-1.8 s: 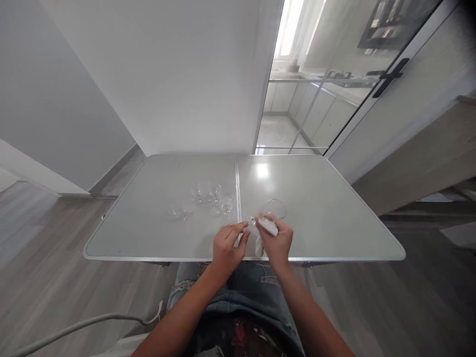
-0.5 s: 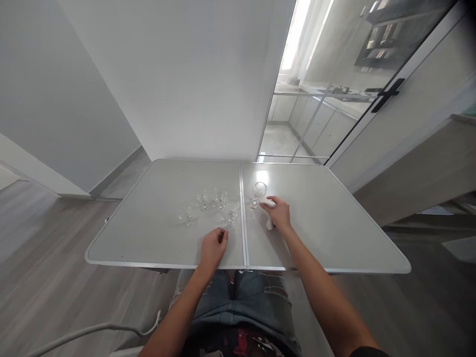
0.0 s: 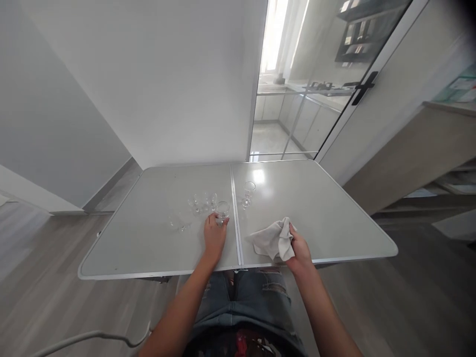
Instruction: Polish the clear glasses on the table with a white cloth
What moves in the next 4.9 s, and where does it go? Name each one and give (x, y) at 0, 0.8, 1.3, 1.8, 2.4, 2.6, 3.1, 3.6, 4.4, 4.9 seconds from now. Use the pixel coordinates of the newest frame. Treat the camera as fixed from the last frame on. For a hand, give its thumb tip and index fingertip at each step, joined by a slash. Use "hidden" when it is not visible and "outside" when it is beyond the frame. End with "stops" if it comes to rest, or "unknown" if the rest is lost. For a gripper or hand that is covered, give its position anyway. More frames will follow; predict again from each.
white cloth: (272, 240) (262, 211) (254, 216) (247, 220) (252, 210) (252, 217) (249, 214) (248, 212) (254, 214) (256, 213)
small clear stemmed glass: (222, 211) (241, 212) (244, 217) stops
left hand: (226, 219)/(221, 215) (235, 218)/(236, 212) stops
right hand: (287, 223)/(280, 224) (274, 204)/(266, 204) (254, 220)/(250, 212) (258, 228)/(252, 229) (260, 221)/(251, 224) (258, 222)/(248, 220) (259, 220)/(253, 221) (257, 218)/(253, 218) (260, 219)/(251, 215) (261, 215)/(255, 210)

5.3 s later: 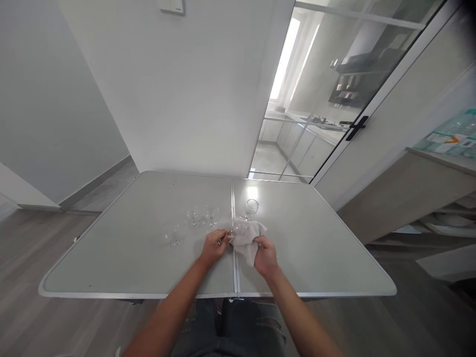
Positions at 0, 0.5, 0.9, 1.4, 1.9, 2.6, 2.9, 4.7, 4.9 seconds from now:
white cloth: (247, 239) (237, 230) (237, 227) (235, 224) (241, 232) (233, 222) (242, 234) (247, 241) (231, 250)
left hand: (229, 237)/(232, 234) (231, 243)/(231, 253) (228, 233)/(227, 242) (233, 241)/(227, 244) (233, 240)/(229, 249) (231, 236)/(224, 246) (235, 240)/(231, 248) (233, 238)/(231, 247) (232, 235)/(234, 238)
right hand: (255, 237)/(247, 233) (245, 222)/(232, 222) (243, 227)/(237, 220) (227, 241)/(222, 236) (239, 215)/(232, 219) (226, 232)/(220, 228) (229, 229)/(231, 230) (229, 223)/(234, 227) (234, 217)/(231, 221)

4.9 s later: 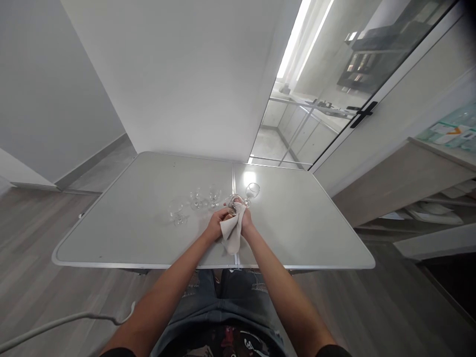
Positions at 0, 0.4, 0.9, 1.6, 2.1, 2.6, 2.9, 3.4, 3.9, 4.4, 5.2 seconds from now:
white cloth: (233, 228) (229, 232) (250, 246) (237, 244) (233, 233) (233, 234) (235, 247) (234, 229) (246, 247) (251, 226) (248, 232)
small clear stemmed glass: (235, 206) (230, 208) (225, 212) (225, 216) (223, 215) (222, 212) (223, 214) (222, 212) (222, 213) (221, 211) (231, 215)
left hand: (233, 215)/(235, 217) (232, 213)/(233, 218) (233, 216)/(230, 210) (230, 220)/(232, 214) (231, 219)/(231, 213) (228, 215)/(229, 211) (228, 217)/(230, 213) (228, 213)/(227, 208) (226, 216)/(228, 210) (227, 213)/(225, 206) (237, 224)/(231, 210)
right hand: (236, 199)/(233, 202) (232, 217)/(230, 211) (241, 228)/(239, 231) (231, 233)/(232, 239) (233, 232)/(235, 235) (230, 229)/(232, 233) (231, 228)/(232, 236) (233, 228)/(233, 229) (234, 227)/(230, 236) (258, 219)/(254, 213) (255, 225)/(254, 218)

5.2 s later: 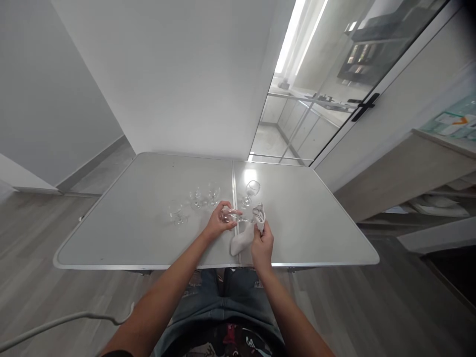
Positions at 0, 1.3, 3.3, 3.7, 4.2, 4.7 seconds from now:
white cloth: (248, 231) (245, 232) (259, 233) (272, 224) (260, 223) (237, 232)
right hand: (256, 224)/(254, 217) (255, 228)/(250, 227) (267, 227)/(265, 222) (283, 222)/(280, 222) (251, 228)/(258, 217) (239, 233)/(238, 216)

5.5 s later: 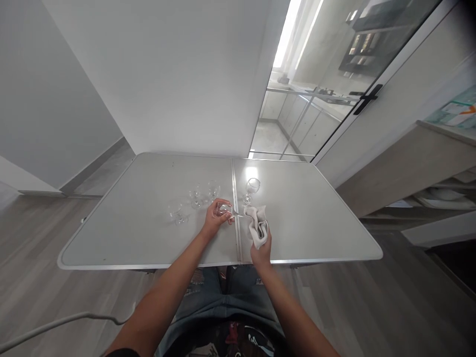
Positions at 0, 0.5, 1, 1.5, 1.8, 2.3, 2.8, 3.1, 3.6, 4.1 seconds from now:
white cloth: (257, 225) (265, 233) (252, 230) (250, 228) (252, 228) (264, 205) (264, 206) (266, 212) (277, 211) (261, 197)
small clear stemmed glass: (227, 210) (226, 210) (232, 216) (233, 217) (240, 218) (263, 191) (260, 191) stops
small clear stemmed glass: (214, 191) (214, 191) (214, 191) (214, 191) (214, 191) (214, 191) (213, 195) (214, 193) (222, 199) (242, 207)
left hand: (231, 215)/(228, 206) (231, 213)/(227, 204) (240, 223)/(236, 212) (242, 227)/(238, 213) (241, 236)/(239, 207) (220, 205)/(218, 206) (219, 205)/(208, 197) (219, 201)/(211, 195) (225, 205)/(224, 200) (237, 216)/(237, 206)
right hand: (250, 232)/(256, 218) (263, 231)/(263, 223) (254, 232)/(247, 218) (250, 230)/(247, 224) (254, 227)/(251, 224) (262, 199)/(261, 196) (260, 198)/(262, 195) (274, 202)/(272, 204) (283, 203)/(282, 198) (260, 199)/(261, 193)

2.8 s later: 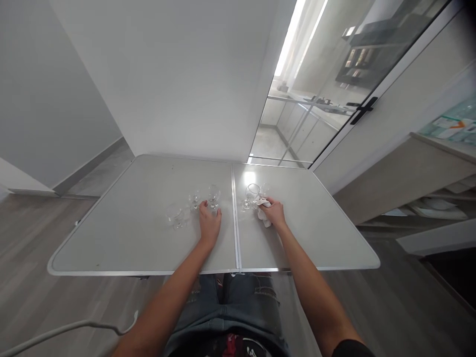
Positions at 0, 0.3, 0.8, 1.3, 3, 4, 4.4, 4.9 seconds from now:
white cloth: (263, 211) (266, 218) (277, 218) (262, 204) (256, 226) (257, 232) (256, 225) (256, 229)
small clear stemmed glass: (213, 199) (214, 197) (223, 204) (242, 213) (248, 225) (250, 230) (247, 224) (248, 224)
left hand: (219, 210)/(208, 201) (219, 206)/(211, 199) (225, 210)/(224, 205) (237, 221)/(237, 212) (240, 229)/(244, 220) (242, 236)/(246, 226) (239, 230)/(241, 220) (239, 231)/(241, 222)
right hand: (260, 203)/(261, 201) (274, 208)/(272, 209) (284, 210)/(283, 205) (261, 205)/(262, 199) (259, 228)/(263, 224) (270, 243)/(263, 243) (258, 227)/(261, 224) (269, 238)/(262, 239)

